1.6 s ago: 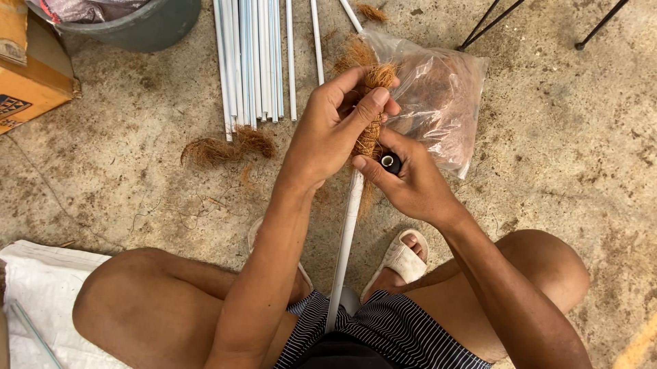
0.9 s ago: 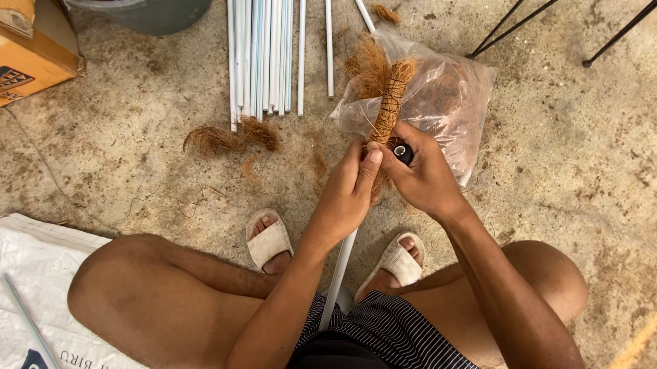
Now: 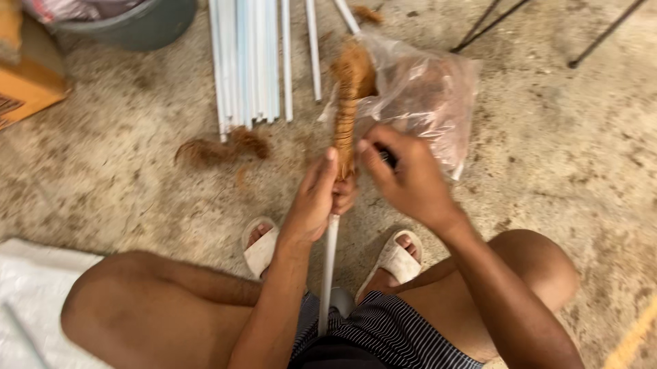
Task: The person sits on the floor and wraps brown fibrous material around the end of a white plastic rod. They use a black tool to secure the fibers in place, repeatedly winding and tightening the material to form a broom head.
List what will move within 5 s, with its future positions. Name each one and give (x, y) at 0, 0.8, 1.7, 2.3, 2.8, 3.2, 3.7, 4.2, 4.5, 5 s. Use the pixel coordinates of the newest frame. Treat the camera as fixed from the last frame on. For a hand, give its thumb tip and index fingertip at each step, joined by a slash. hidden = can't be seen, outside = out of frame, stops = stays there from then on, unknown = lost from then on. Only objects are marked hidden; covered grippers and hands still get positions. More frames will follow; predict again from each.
white rod with brown fiber head: (339, 190) (341, 180) (340, 169) (341, 179) (343, 171) (362, 164) (348, 179) (338, 165) (343, 155) (305, 154)
black thread spool: (386, 157) (387, 156) (379, 166) (401, 166) (397, 160) (410, 145) (365, 154) (364, 138) (364, 131) (327, 145)
left hand: (330, 152)/(350, 174) (339, 152)/(359, 161) (343, 154)/(361, 159) (340, 152)/(366, 146) (345, 152)/(362, 137) (375, 160)/(376, 169) (348, 149)/(368, 155) (357, 153)/(362, 160) (362, 148)/(361, 161) (324, 134)/(324, 137)
right hand: (362, 148)/(360, 159) (360, 141)/(362, 140) (361, 149)/(358, 156) (370, 154)/(374, 172) (368, 140)/(372, 141) (369, 151)/(377, 144) (346, 145)/(369, 99) (351, 128)/(400, 64) (356, 117)/(392, 71) unknown

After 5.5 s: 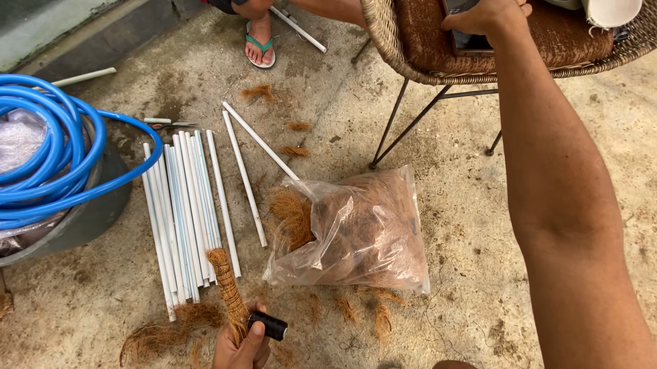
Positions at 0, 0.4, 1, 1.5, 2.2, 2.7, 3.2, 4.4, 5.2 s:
white rod with brown fiber head: (240, 330) (240, 332) (230, 341) (229, 353) outside outside outside outside outside
black thread spool: (268, 326) (268, 329) (261, 335) (260, 343) outside outside outside outside outside
black smartphone: (467, 26) (453, 40) (442, 56) (460, 55) (464, 93) (464, 93) hidden hidden hidden
left hand: (261, 319)/(264, 311) (260, 323)/(264, 314) (252, 331)/(256, 319) (250, 341)/(255, 327) outside/(315, 362) outside outside outside/(316, 353) outside/(310, 366)
right hand: (443, 32)/outside (433, 55)/(479, 38) (424, 78)/(463, 47) (433, 67)/(490, 36) outside/(304, 345) outside outside outside outside

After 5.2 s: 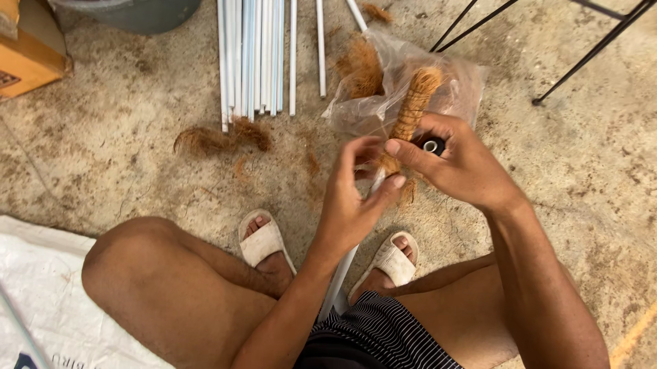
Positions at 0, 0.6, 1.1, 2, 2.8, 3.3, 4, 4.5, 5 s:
white rod with brown fiber head: (382, 174) (360, 169) (358, 175) (371, 244) (396, 209) (436, 118) (379, 205) (358, 211) (363, 227)
black thread spool: (432, 147) (446, 128) (433, 170) hidden hidden hidden hidden (478, 175) (470, 234)
left hand: (403, 175)/(383, 141) (377, 164)/(375, 177) (356, 159)/(367, 181) (370, 163)/(389, 179) (385, 194)/(410, 186) (389, 205)/(395, 229) (364, 162)/(388, 156) (355, 188)/(366, 181) (338, 197)/(344, 198)
right hand: (394, 154)/(394, 160) (413, 119)/(403, 126) (391, 170)/(416, 199) (379, 191)/(397, 185) (297, 120)/(318, 108) (326, 226)/(348, 201) (441, 61)/(436, 89) (484, 134)/(455, 157) (475, 208)/(448, 210)

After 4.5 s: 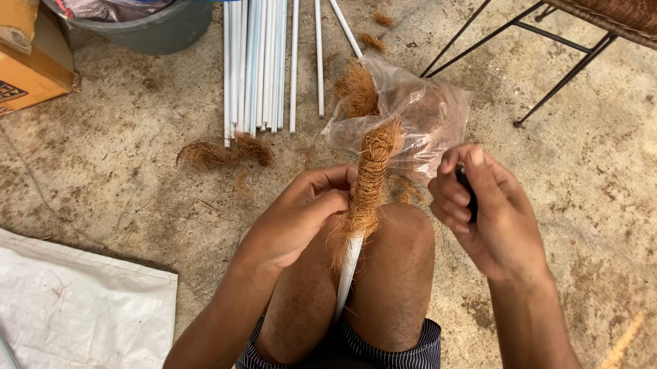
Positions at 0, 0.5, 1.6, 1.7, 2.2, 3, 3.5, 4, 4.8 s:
white rod with brown fiber head: (359, 225) (368, 238) (373, 217) (373, 217) (373, 217) (365, 230) (510, 215) (433, 265) (394, 241)
black thread spool: (467, 193) (463, 247) (378, 254) (378, 251) (369, 239) (387, 257) (356, 191) (317, 107) (440, 166)
left hand: (353, 205)/(365, 199) (340, 213)/(346, 213) (327, 232)/(349, 218) (327, 233)/(350, 215) (338, 239)/(351, 213) (352, 240)/(355, 225) (412, 287)/(410, 250) (403, 277)/(417, 279) (367, 278)/(396, 261)
right hand: (471, 156)/(445, 177) (466, 222)/(441, 225) (364, 258)/(401, 243) (362, 255)/(399, 240) (349, 242)/(376, 223) (377, 264)/(386, 239) (420, 291)/(432, 258) (281, 74)/(302, 100) (453, 155)/(440, 172)

